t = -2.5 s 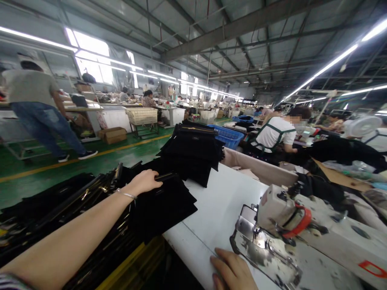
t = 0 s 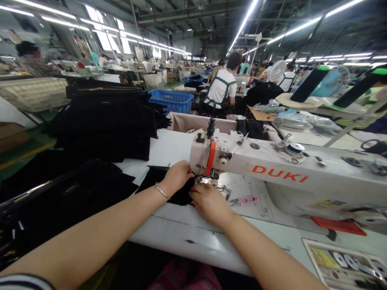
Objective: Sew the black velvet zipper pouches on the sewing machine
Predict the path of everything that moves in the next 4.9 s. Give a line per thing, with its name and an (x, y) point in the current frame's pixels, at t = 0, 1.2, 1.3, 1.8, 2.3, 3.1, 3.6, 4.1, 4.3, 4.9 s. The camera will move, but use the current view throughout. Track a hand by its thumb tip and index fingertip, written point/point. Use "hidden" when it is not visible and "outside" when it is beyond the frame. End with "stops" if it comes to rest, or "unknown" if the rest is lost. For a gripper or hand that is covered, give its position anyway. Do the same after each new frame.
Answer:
black velvet zipper pouch: (164, 184) (171, 185) (172, 185) (172, 187) (174, 185) (174, 181) (174, 182) (174, 179) (175, 175) (176, 166)
right hand: (192, 200)/(189, 199) (198, 206)/(192, 202) (199, 207)/(192, 202) (212, 195)/(211, 191) (204, 209)/(199, 206) (201, 211)/(196, 211) (203, 215)/(198, 213) (206, 210)/(198, 203) (205, 207)/(197, 198) (205, 205)/(198, 192)

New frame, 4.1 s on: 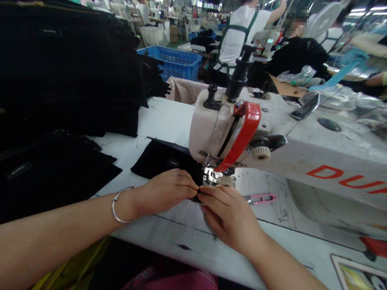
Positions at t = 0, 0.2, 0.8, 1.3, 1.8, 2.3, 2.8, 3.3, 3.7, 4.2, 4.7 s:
black velvet zipper pouch: (168, 164) (169, 158) (171, 146) (171, 147) (164, 213) (168, 217) (176, 201) (175, 201) (176, 198) (179, 180) (182, 160)
left hand: (192, 195)/(198, 196) (194, 188)/(200, 189) (198, 170)/(202, 170) (192, 165)/(203, 165) unknown
right hand: (207, 208)/(197, 197) (206, 203)/(197, 191) (206, 199)/(199, 182) (205, 198)/(198, 184) (206, 204)/(192, 185) (208, 205)/(194, 188) (192, 265)/(188, 260) (199, 267)/(190, 261) (198, 264)/(189, 254) (199, 241)/(189, 225) (205, 208)/(198, 196)

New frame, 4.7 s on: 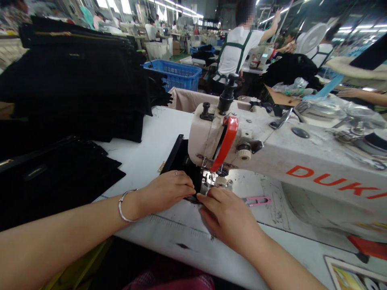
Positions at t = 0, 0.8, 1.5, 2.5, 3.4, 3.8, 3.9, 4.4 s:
black velvet zipper pouch: (183, 164) (182, 148) (162, 182) (166, 190) (170, 160) (170, 160) (170, 161) (171, 156)
left hand: (190, 194)/(196, 194) (199, 169)/(203, 169) (195, 191)/(202, 186) (191, 222)/(199, 210) (194, 184)/(200, 180) (195, 184)/(199, 184) (196, 184)/(200, 185) (199, 177)/(201, 178)
right hand: (204, 209)/(197, 198) (206, 195)/(201, 183) (207, 197)/(200, 189) (210, 208)/(198, 198) (212, 195)/(204, 183) (210, 190)/(210, 191) (208, 193)/(203, 189) (209, 191)/(202, 182)

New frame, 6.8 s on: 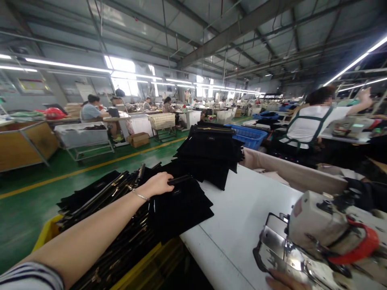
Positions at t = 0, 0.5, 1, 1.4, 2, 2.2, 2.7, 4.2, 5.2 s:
black velvet zipper pouch: (180, 204) (209, 239) outside outside outside outside (246, 230) (252, 234) (254, 232)

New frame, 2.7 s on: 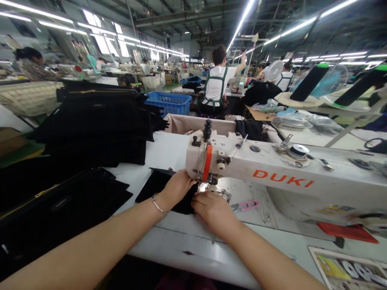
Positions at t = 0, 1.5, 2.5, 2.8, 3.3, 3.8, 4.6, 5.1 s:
black velvet zipper pouch: (164, 192) (168, 194) (169, 191) (171, 186) (171, 185) (173, 172) (169, 194) (172, 225)
left hand: (195, 180)/(196, 180) (192, 219)/(198, 203) (191, 210)/(200, 207) (191, 209)/(199, 209) (190, 208)/(197, 208) (196, 190)/(199, 191) unknown
right hand: (195, 208)/(190, 208) (218, 218)/(202, 213) (201, 221)/(196, 219) (202, 218)/(197, 213) (203, 221)/(196, 208) (202, 218)/(197, 202) (202, 217)/(196, 198) (203, 217)/(194, 201)

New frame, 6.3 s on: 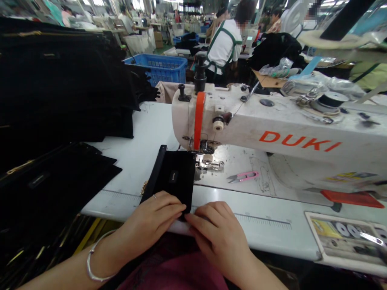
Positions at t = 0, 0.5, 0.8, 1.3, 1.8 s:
black velvet zipper pouch: (171, 182) (171, 182) (171, 183) (172, 173) (174, 155)
left hand: (177, 214)/(189, 209) (176, 219)/(187, 217) (176, 219)/(186, 220) (176, 206)/(187, 210) (184, 183)/(192, 184)
right hand: (194, 228)/(185, 220) (194, 231)/(185, 224) (196, 232)/(185, 227) (195, 220)/(186, 210) (198, 197)/(189, 186)

